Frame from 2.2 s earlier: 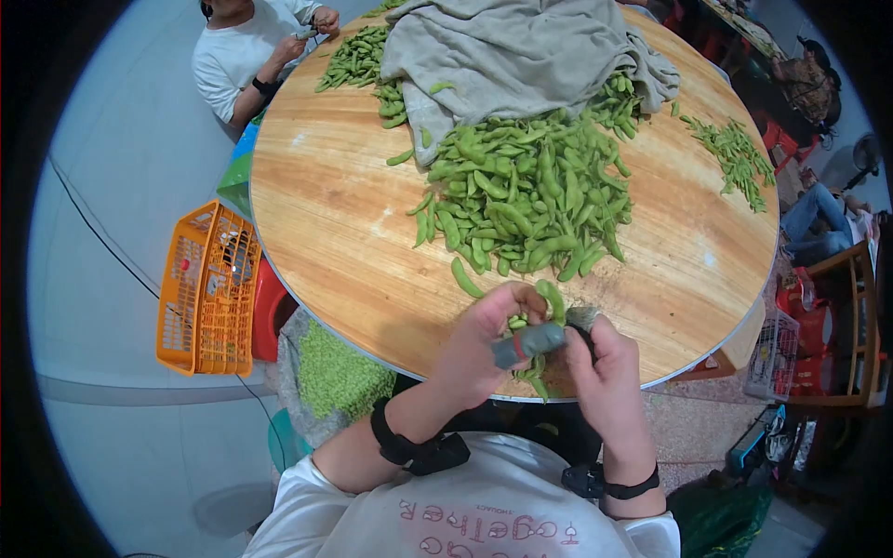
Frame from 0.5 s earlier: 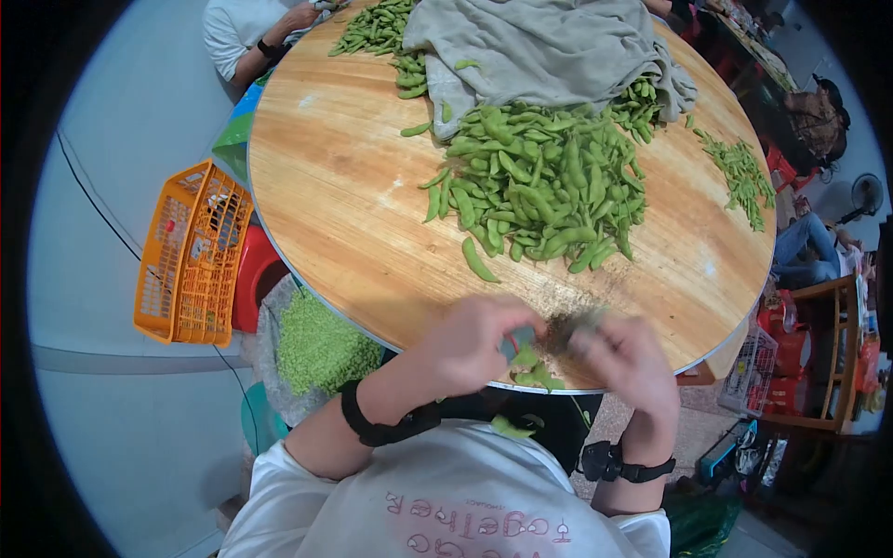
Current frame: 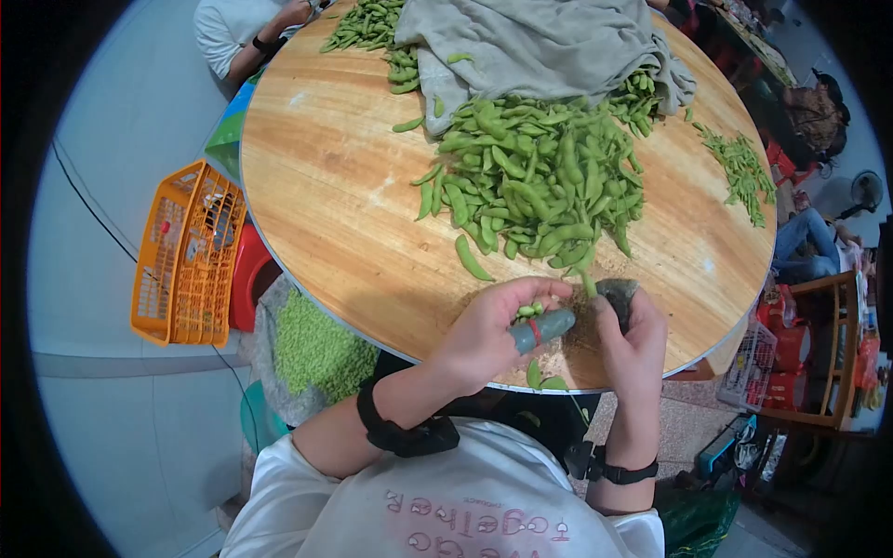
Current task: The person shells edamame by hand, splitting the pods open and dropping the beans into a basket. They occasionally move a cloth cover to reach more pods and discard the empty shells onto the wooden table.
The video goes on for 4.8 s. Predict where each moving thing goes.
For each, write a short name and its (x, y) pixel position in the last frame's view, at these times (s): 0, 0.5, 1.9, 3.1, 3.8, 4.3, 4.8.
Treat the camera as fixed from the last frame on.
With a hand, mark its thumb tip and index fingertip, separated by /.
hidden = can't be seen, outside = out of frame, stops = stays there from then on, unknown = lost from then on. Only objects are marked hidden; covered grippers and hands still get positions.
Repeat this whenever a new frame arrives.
green edamame pod: (589, 285) (555, 324) (546, 335) hidden hidden hidden hidden
green edamame pod: hidden hidden hidden hidden (590, 301) (575, 320) (562, 325)
handful of shelled beans: (530, 310) (516, 307) (521, 334) hidden hidden hidden hidden
left hand: (559, 326)/(573, 304) (553, 310)/(555, 300) (540, 351)/(556, 300) (298, 342)/(292, 326) (549, 353)/(567, 327) (574, 318)/(580, 307) (584, 355)/(579, 339)
right hand: (594, 300)/(601, 294) (577, 337)/(562, 350) (560, 320)/(565, 298) (586, 303)/(591, 273) (603, 317)/(608, 306) (601, 338)/(589, 363) (581, 349)/(571, 358)

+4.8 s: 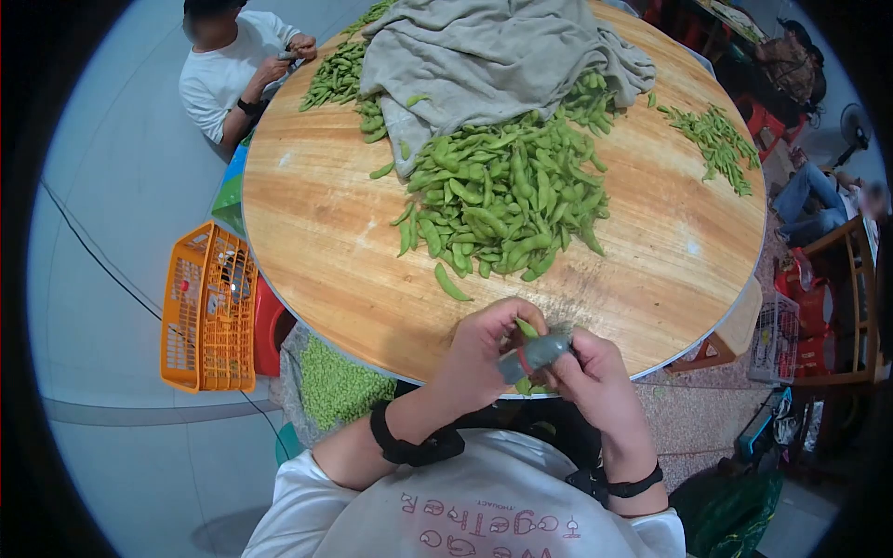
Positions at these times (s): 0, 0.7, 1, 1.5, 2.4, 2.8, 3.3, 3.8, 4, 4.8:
green edamame pod: (529, 331) (521, 325) (535, 330) (532, 373) (504, 343) (527, 362) hidden hidden hidden hidden
green edamame pod: hidden hidden hidden hidden hidden hidden hidden hidden (535, 268) (521, 345)
left hand: (551, 355)/(545, 341) (521, 335)/(526, 316) (519, 337)/(533, 309) (524, 355)/(530, 350) (483, 348)/(504, 321) (515, 371)/(526, 346) (501, 374)/(527, 338) (470, 314)/(483, 304) (488, 318)/(502, 305) (505, 349)/(504, 322)
right hand: (554, 351)/(545, 360) (544, 343)/(548, 349) (555, 345)/(554, 356) (540, 377)/(548, 387) (544, 291)/(574, 288) (540, 360)/(543, 361) (536, 345)/(550, 349) (542, 307)/(563, 301) (539, 289)/(554, 288) (549, 351)/(536, 380)

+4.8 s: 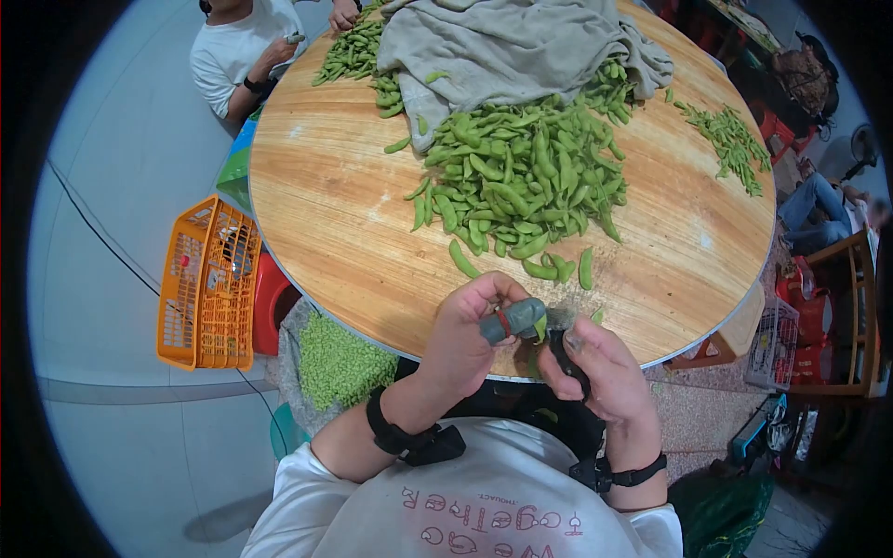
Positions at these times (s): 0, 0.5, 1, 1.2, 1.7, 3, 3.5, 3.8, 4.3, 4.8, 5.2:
green edamame pod: (540, 325) (546, 349) (545, 339) (545, 336) (544, 327) (536, 333) (535, 326) (535, 322) hidden hidden hidden
green edamame pod: (586, 268) (586, 268) (586, 268) (586, 268) (586, 268) (586, 268) (586, 268) (586, 268) (586, 268) (581, 277) (567, 311)
handful of shelled beans: hidden hidden hidden hidden hidden hidden hidden hidden (502, 320) (516, 332) hidden
left hand: (524, 329)/(524, 301) (533, 334)/(539, 325) (543, 328)/(541, 318) (548, 341)/(548, 327) (541, 309)/(542, 305) (536, 322)/(545, 320) (530, 298)/(531, 294) (537, 300)/(544, 293) (538, 324)/(543, 309) (549, 348)/(561, 319) (563, 318)/(571, 307)
right hand: (569, 332)/(554, 362) (564, 338)/(553, 350) (554, 333)/(537, 341) (563, 340)/(543, 341) (563, 323)/(542, 331) (557, 326)/(536, 326) (542, 324)/(553, 328) (543, 337)/(552, 335) (555, 332)/(552, 336) (586, 297)/(600, 291) (589, 328)/(573, 332)

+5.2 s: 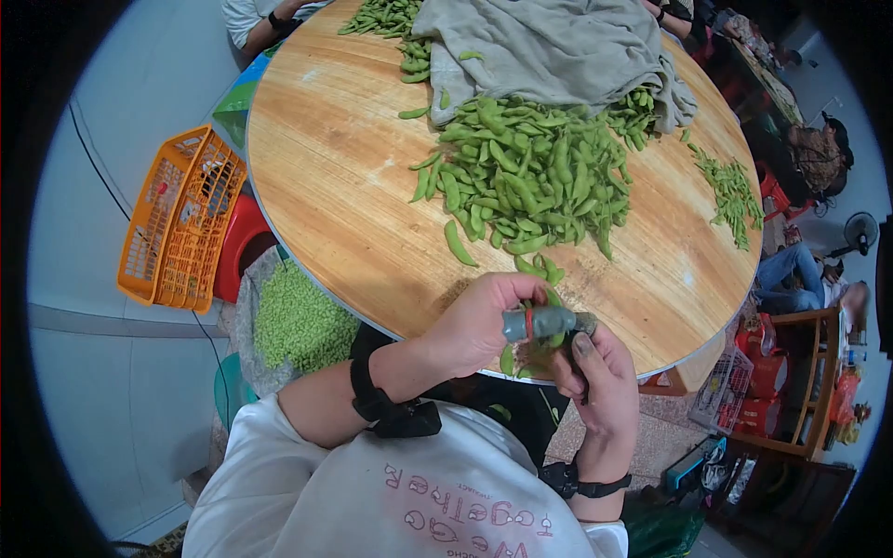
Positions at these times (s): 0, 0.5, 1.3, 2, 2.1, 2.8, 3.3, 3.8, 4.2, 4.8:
green edamame pod: (529, 268) (529, 268) (529, 268) (529, 268) (529, 268) (548, 271) (546, 303) (552, 335) (550, 275) (549, 259)
handful of shelled beans: hidden hidden (514, 309) (503, 318) (502, 319) hidden hidden hidden (525, 284) hidden
left hand: (555, 322)/(563, 313) (544, 336)/(533, 329) (541, 324)/(552, 294) (524, 353)/(536, 330) (511, 346)/(524, 326) (527, 303)/(535, 288) (543, 286)/(550, 282) (551, 317)/(562, 317) (554, 301)/(554, 274) (534, 280)/(543, 255)
right hand: (576, 336)/(560, 337) (554, 343)/(536, 342) (567, 316)/(560, 315) (555, 325)/(548, 333) (547, 331)/(543, 335) (565, 295)/(567, 290) (571, 314)/(549, 319) (563, 338)/(541, 326) (570, 312)/(565, 319) (542, 306)/(553, 297)

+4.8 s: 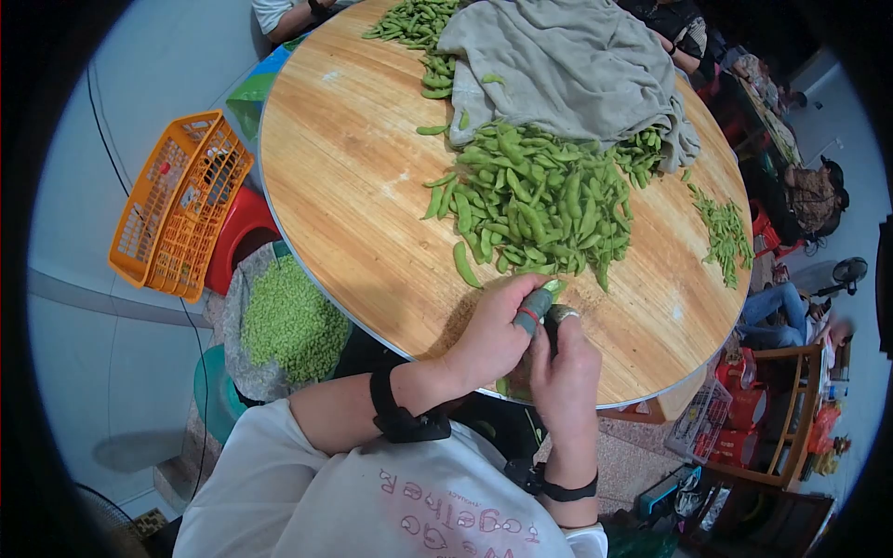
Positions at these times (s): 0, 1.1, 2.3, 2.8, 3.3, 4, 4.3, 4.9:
green edamame pod: (553, 287) (568, 332) hidden hidden hidden hidden hidden hidden
green edamame pod: (556, 294) (556, 294) (549, 306) (540, 343) (527, 360) (545, 332) hidden hidden
left hand: (537, 307)/(547, 283) (540, 331)/(550, 315) (490, 337)/(516, 298) (531, 330)/(548, 318) (528, 359)/(533, 349) (535, 346)/(553, 311) (521, 378)/(558, 355) (262, 250)/(259, 231)
right hand: (543, 331)/(553, 324) (603, 303)/(616, 289) (567, 315)/(579, 308) (554, 349)/(537, 351) (540, 357)/(526, 364) (568, 325)/(568, 313) (553, 340)/(558, 325) (485, 329)/(495, 321)

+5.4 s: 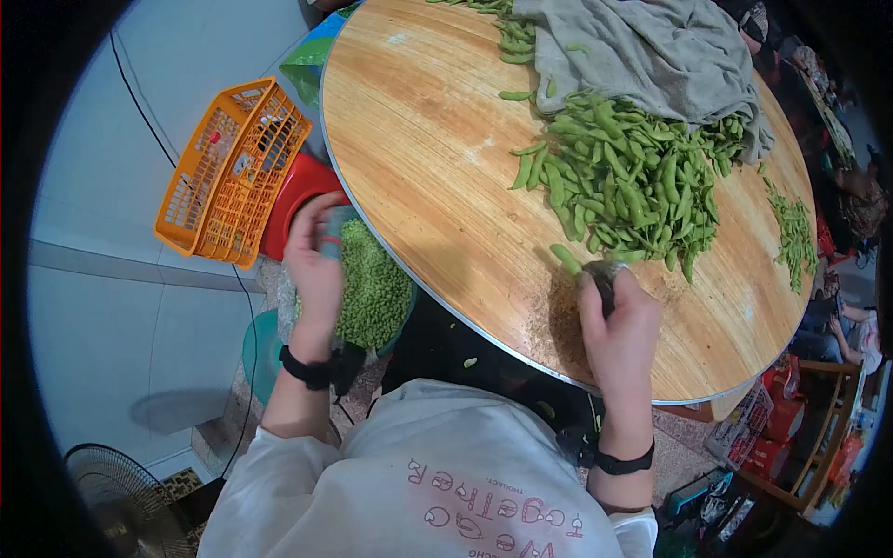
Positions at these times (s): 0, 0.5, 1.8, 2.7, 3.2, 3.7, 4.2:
curved green edamame pod: (568, 259) (622, 302) (607, 296) hidden hidden hidden hidden
green edamame pod: hidden hidden hidden (675, 302) (644, 322) (622, 307) (639, 307)
left hand: (342, 220)/(333, 198) (616, 322)/(615, 314) (600, 296)/(623, 287) (602, 359)/(629, 342) (636, 319)/(653, 312) (635, 335)/(641, 317) (632, 316)/(646, 294)
right hand: (590, 279)/(595, 282) (654, 328)/(633, 334) (636, 308)/(635, 317) (678, 316)/(675, 317) (655, 334)/(636, 330) (646, 336)/(638, 352) (651, 331)/(640, 336)

